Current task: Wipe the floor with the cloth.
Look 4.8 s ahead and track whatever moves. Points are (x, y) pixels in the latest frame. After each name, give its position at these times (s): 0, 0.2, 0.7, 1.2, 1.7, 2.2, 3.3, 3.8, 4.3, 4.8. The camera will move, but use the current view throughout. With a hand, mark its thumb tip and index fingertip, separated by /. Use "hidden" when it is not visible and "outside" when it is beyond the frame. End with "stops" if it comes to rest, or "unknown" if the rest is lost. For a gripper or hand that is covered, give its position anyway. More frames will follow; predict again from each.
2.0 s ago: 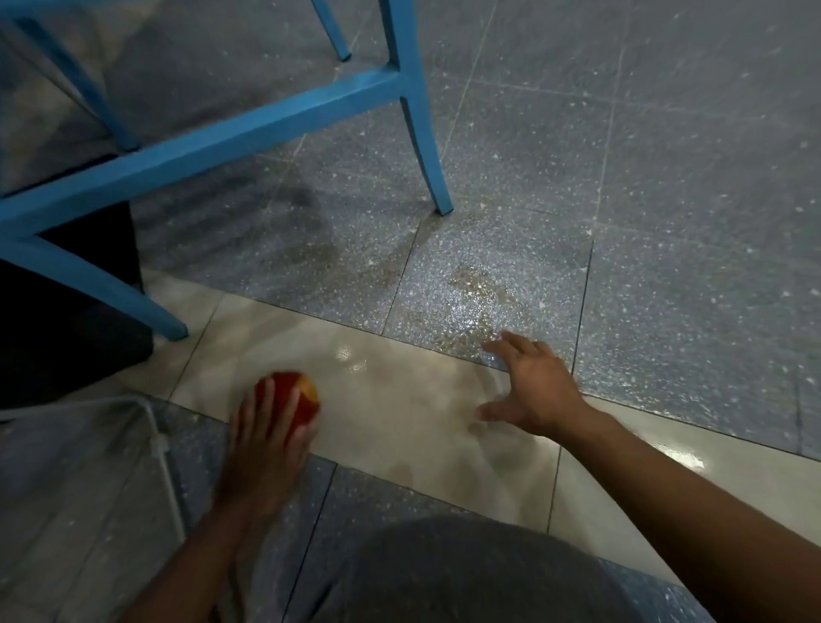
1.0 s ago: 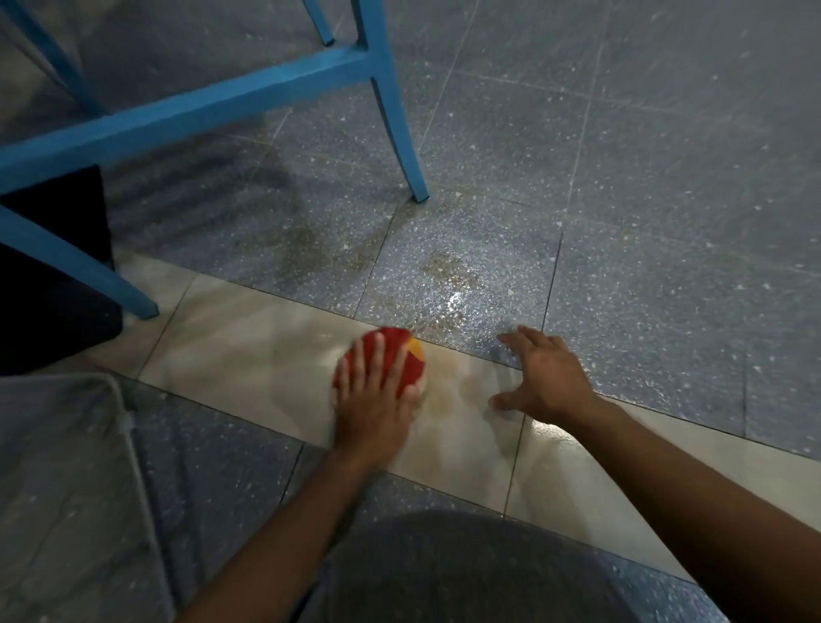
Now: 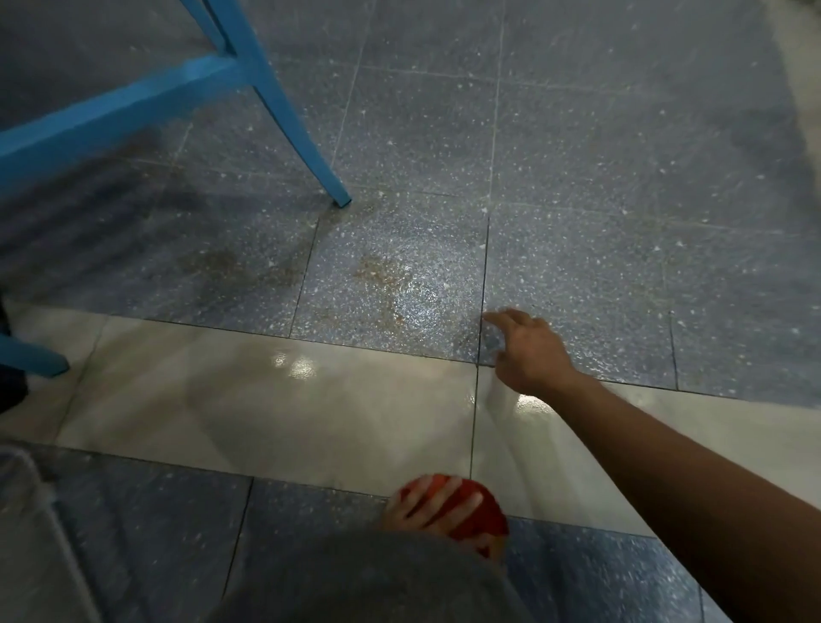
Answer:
round red cloth with patterned underside: (457, 514) (406, 505) (497, 431) (356, 457) (303, 304) (372, 338) (284, 242) (397, 388) (221, 527) (513, 566)
left hand: (450, 548)/(470, 502) (388, 547)/(422, 507) (508, 472)/(525, 434) (354, 489)/(380, 452) (332, 322)/(310, 297) (376, 367)/(386, 332) (314, 234)/(283, 218) (407, 413)/(420, 376) (268, 514)/(208, 516) outside/(510, 587)
right hand: (500, 358)/(487, 313) (506, 357)/(494, 316) (500, 352)/(493, 309) (483, 354)/(488, 298) (481, 348)/(501, 275) (480, 346)/(501, 274) (477, 348)/(496, 274) (491, 355)/(498, 282) (461, 338)/(464, 293) (498, 340)/(493, 293)

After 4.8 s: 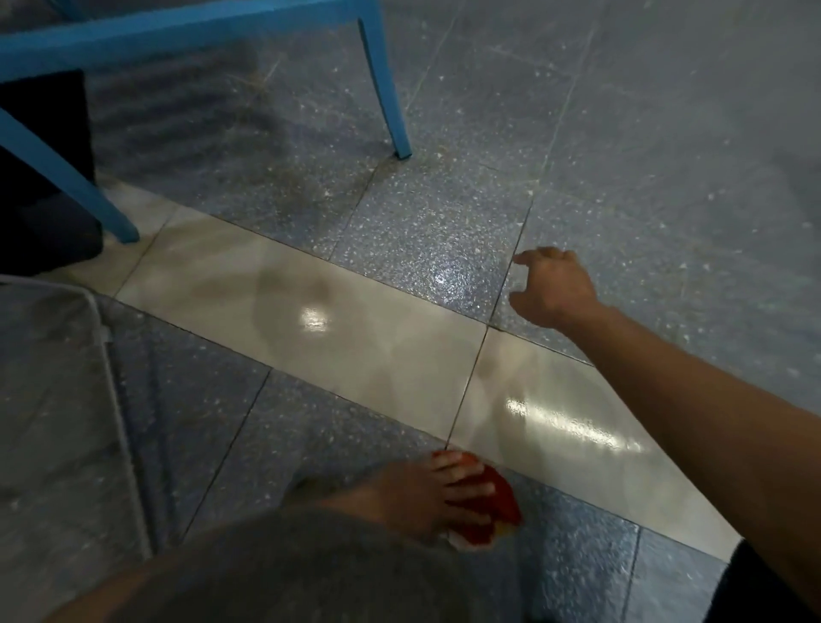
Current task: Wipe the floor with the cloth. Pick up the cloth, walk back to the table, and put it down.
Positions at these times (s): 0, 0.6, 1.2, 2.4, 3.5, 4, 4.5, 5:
round red cloth with patterned underside: (475, 498) (232, 422) (227, 527) hidden hidden hidden hidden hidden
left hand: (431, 534)/(467, 516) (249, 475)/(232, 444) (149, 488)/(239, 499) unknown
right hand: (513, 299)/(520, 259) (421, 346)/(425, 308) (474, 515)/(475, 426) unknown

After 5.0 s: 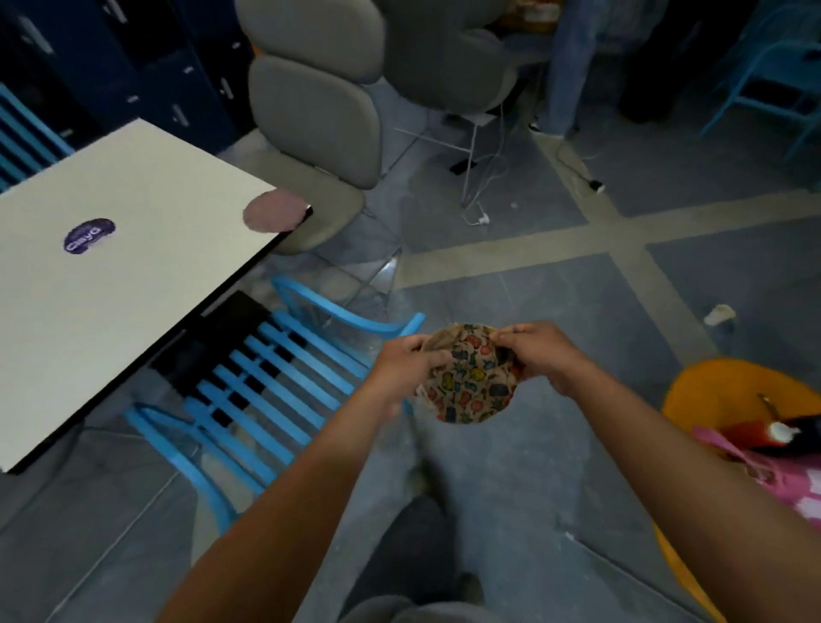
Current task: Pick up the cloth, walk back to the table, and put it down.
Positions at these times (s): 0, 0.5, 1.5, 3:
round red cloth with patterned underside: (466, 374) (405, 258) (288, 189) (270, 197)
left hand: (449, 353)/(449, 347) (382, 240)/(384, 245) (268, 179)/(265, 193) (294, 225)/(275, 219)
right hand: (491, 335)/(492, 347) (419, 224)/(421, 232) (284, 170)/(289, 172) (305, 202)/(285, 203)

